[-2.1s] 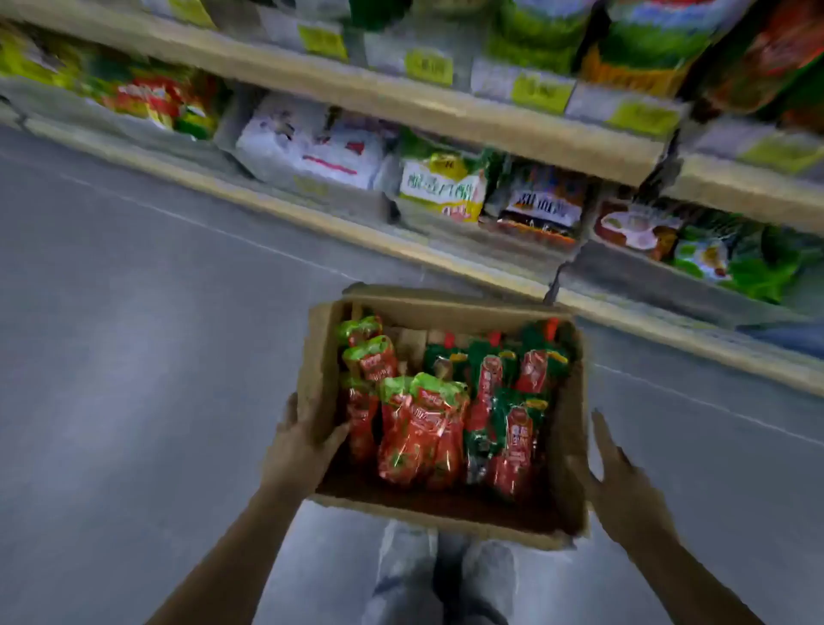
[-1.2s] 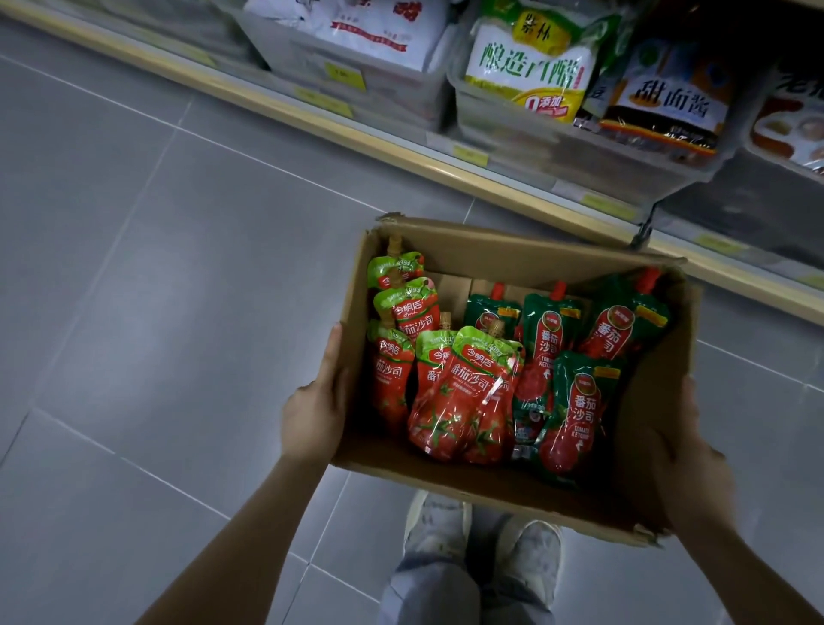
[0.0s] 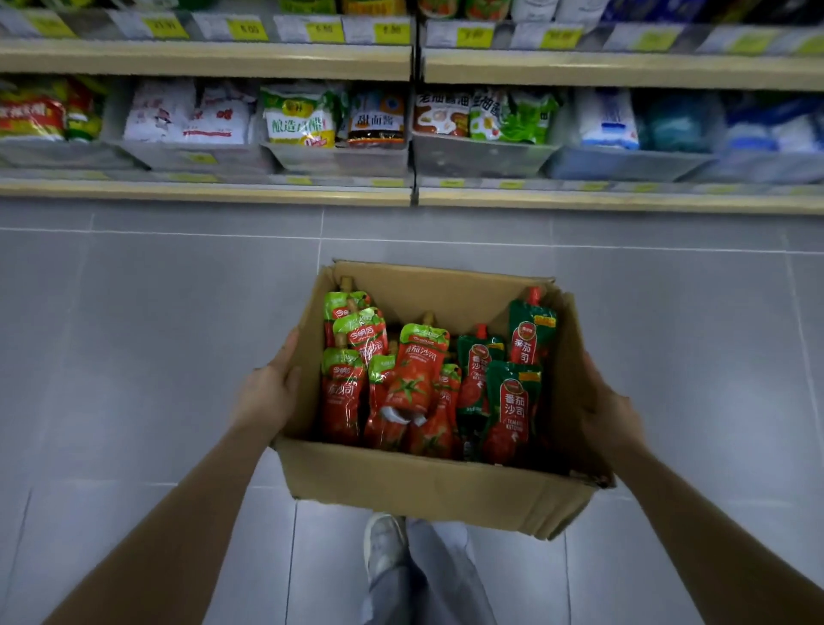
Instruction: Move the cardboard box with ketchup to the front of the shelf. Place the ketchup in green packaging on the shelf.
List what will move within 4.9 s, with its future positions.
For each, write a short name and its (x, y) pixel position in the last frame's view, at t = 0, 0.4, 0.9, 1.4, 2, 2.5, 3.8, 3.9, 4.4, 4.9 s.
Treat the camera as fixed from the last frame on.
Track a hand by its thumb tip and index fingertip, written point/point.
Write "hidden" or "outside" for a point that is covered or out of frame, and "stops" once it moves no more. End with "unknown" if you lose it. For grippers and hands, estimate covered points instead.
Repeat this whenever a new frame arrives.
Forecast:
open cardboard box: (440, 399) (655, 531) outside outside outside outside outside stops
dark green ketchup pouch: (528, 338) (528, 338) (528, 338) (528, 338) (528, 338) (528, 338) outside outside outside outside
left hand: (294, 365)/(289, 322) (421, 400)/(422, 353) (657, 421)/(654, 371) (752, 318)/(751, 277) (744, 288)/(739, 258) (737, 271)/(732, 239) (815, 229)/(822, 182) outside/(823, 183) outside outside
right hand: (580, 398)/(583, 350) (731, 518)/(740, 453) outside outside outside outside outside outside outside outside

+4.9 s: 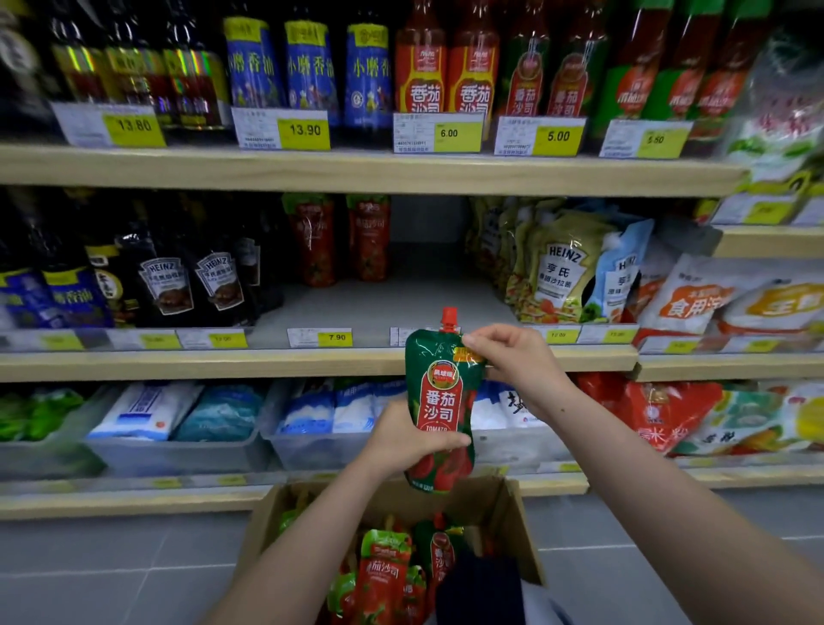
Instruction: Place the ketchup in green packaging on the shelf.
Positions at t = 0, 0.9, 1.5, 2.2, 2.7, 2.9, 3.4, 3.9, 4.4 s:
dark green ketchup pouch: (442, 407) (535, 332) (474, 266) (488, 268) (467, 256) (463, 252) (463, 244) stops
left hand: (468, 440)/(448, 408) (524, 387)/(510, 348) (473, 314)/(463, 289) (467, 309)/(458, 278) (435, 295)/(452, 281) (432, 293)/(447, 278) (451, 318)/(463, 306) (463, 506)/(478, 498) (481, 566)/(473, 534)
right hand: (461, 336)/(463, 348) (515, 346)/(518, 331) (465, 305)/(471, 279) (491, 301)/(508, 273) (485, 296)/(468, 288) (479, 292)/(463, 286) (504, 338)/(491, 322) (511, 533)/(512, 489) (519, 530)/(520, 490)

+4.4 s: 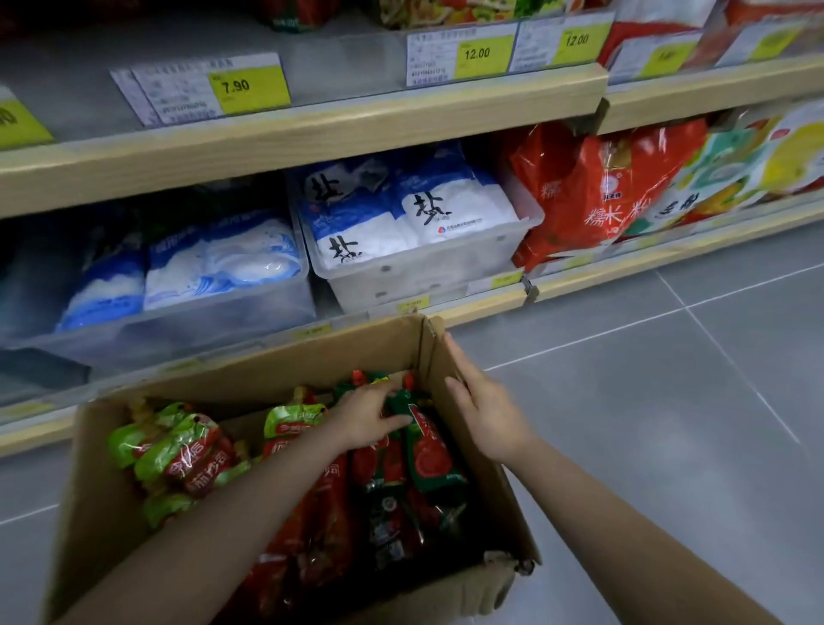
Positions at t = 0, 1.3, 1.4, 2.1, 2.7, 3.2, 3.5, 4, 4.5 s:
dark green ketchup pouch: (429, 451) (394, 320) (391, 305) (375, 146) (319, 99) (358, 68) outside outside outside
left hand: (410, 415)/(400, 382) (375, 244)/(378, 209) (386, 278)/(388, 222) (357, 248)/(340, 188) (301, 176)/(280, 120) (342, 153)/outside outside (282, 20)/outside (286, 42)/outside
right hand: (447, 375)/(444, 327) (426, 250)/(411, 261) (426, 222)/(414, 245) outside (246, 87)/(257, 35) (310, 43)/outside outside outside (340, 4)/outside

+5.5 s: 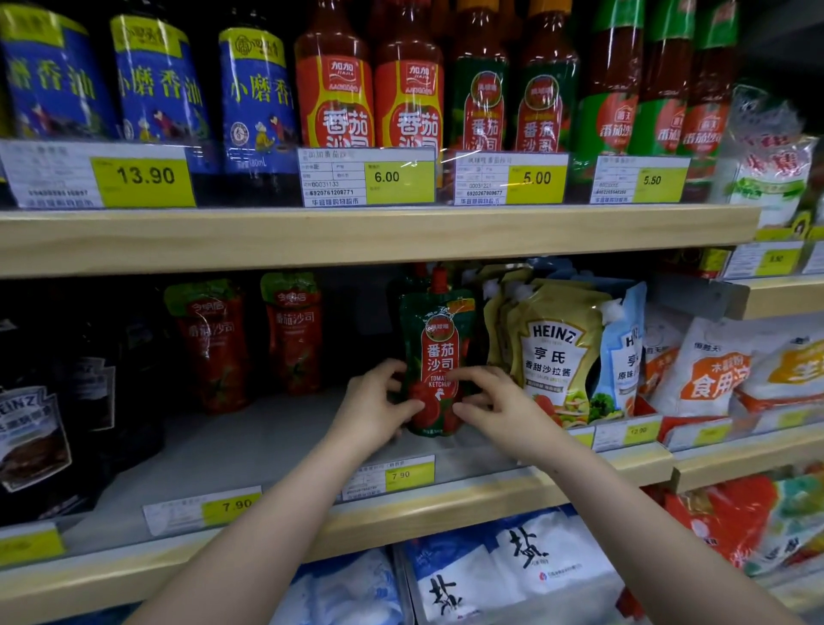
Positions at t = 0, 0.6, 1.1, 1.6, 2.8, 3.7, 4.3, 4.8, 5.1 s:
left hand: (422, 400)/(410, 364) (427, 397)/(405, 319) (422, 417)/(424, 337) (412, 420)/(409, 356) outside outside outside outside outside
right hand: (453, 401)/(442, 371) (457, 394)/(441, 354) (455, 389)/(436, 357) (465, 417)/(454, 385) outside outside outside outside outside

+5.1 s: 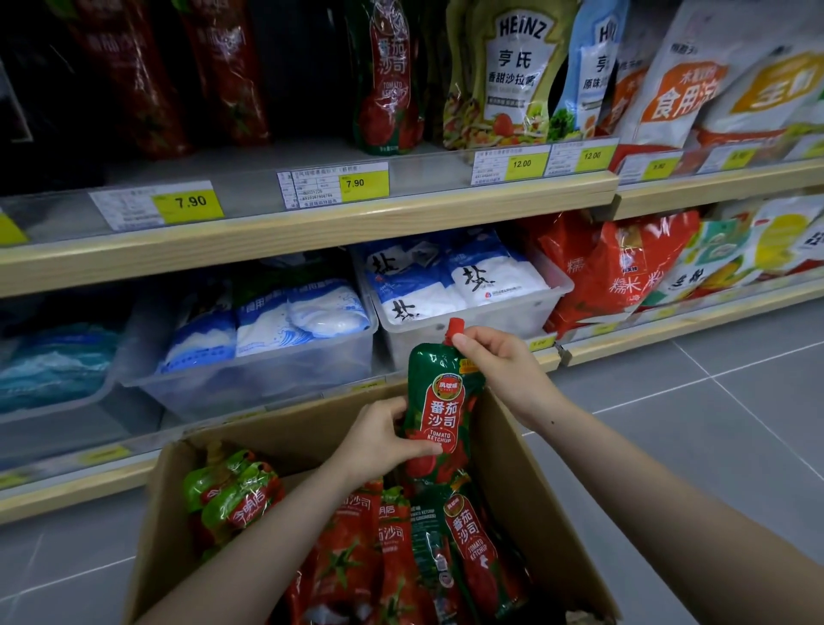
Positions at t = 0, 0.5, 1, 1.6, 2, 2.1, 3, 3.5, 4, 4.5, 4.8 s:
dark green ketchup pouch: (440, 412) (450, 272) (422, 95) (419, 115) (425, 111) stops
dark green ketchup pouch: (476, 548) (476, 548) (476, 548) (476, 548) (476, 548) (476, 548) (476, 548) (459, 480) (432, 399) (434, 301) (424, 163)
left hand: (449, 450)/(439, 408) (457, 297)/(445, 255) (437, 101)/(422, 71) (434, 130)/(412, 111) (409, 197)/(390, 148) (416, 274)/(411, 231) (446, 487)/(444, 451) (443, 468)/(444, 464) (432, 390)/(434, 394) (438, 311)/(426, 233) (421, 350)/(411, 299)
right hand: (452, 336)/(443, 346) (441, 256)/(441, 228) (418, 46)/(426, 5) (417, 63)/(432, 63) (469, 152)/(488, 110) (485, 224)/(495, 181) (489, 423)/(491, 378) (490, 423)/(491, 382) (477, 428)/(484, 378) (415, 357)/(411, 334) (404, 235)/(400, 219)

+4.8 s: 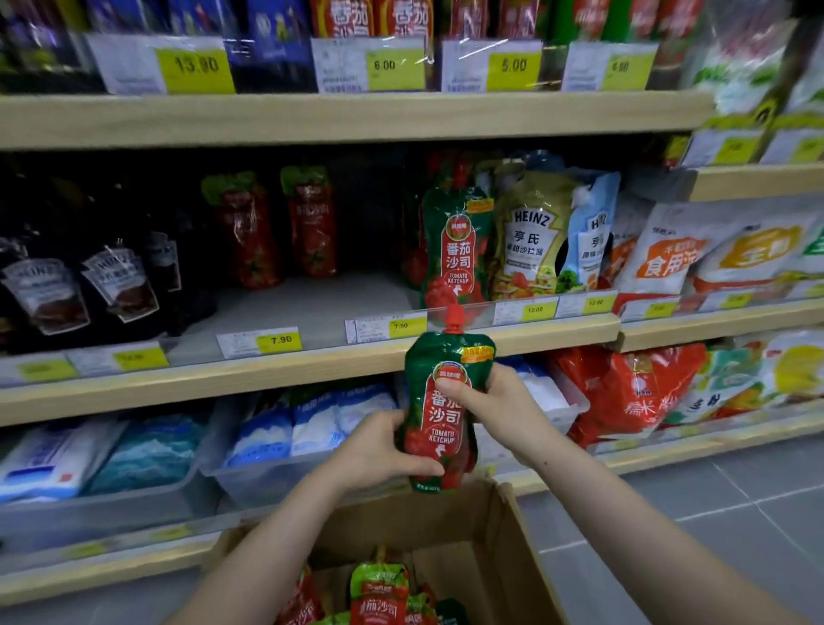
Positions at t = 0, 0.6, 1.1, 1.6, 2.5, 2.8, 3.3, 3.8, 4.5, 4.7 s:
dark green ketchup pouch: (444, 410) (375, 250) (361, 247) (362, 248) (371, 239) stops
dark green ketchup pouch: (451, 613) (451, 613) (451, 613) (451, 613) (451, 613) (451, 613) (451, 613) outside (439, 582) (416, 523)
left hand: (445, 471)/(439, 424) (389, 317)/(379, 278) (375, 293)/(364, 262) (349, 302)/(365, 275) (333, 330)/(341, 308) (337, 512)/(344, 477) outside/(427, 621) outside/(420, 617) (398, 605)/(396, 562) (399, 525)/(396, 482)
right hand: (435, 382)/(433, 369) (395, 285)/(401, 260) (370, 263)/(387, 244) (392, 295)/(375, 279) (392, 338)/(374, 311) (414, 481)/(395, 450) (458, 612)/(449, 590) outside/(438, 585) (452, 541)/(455, 549) (432, 464)/(435, 471)

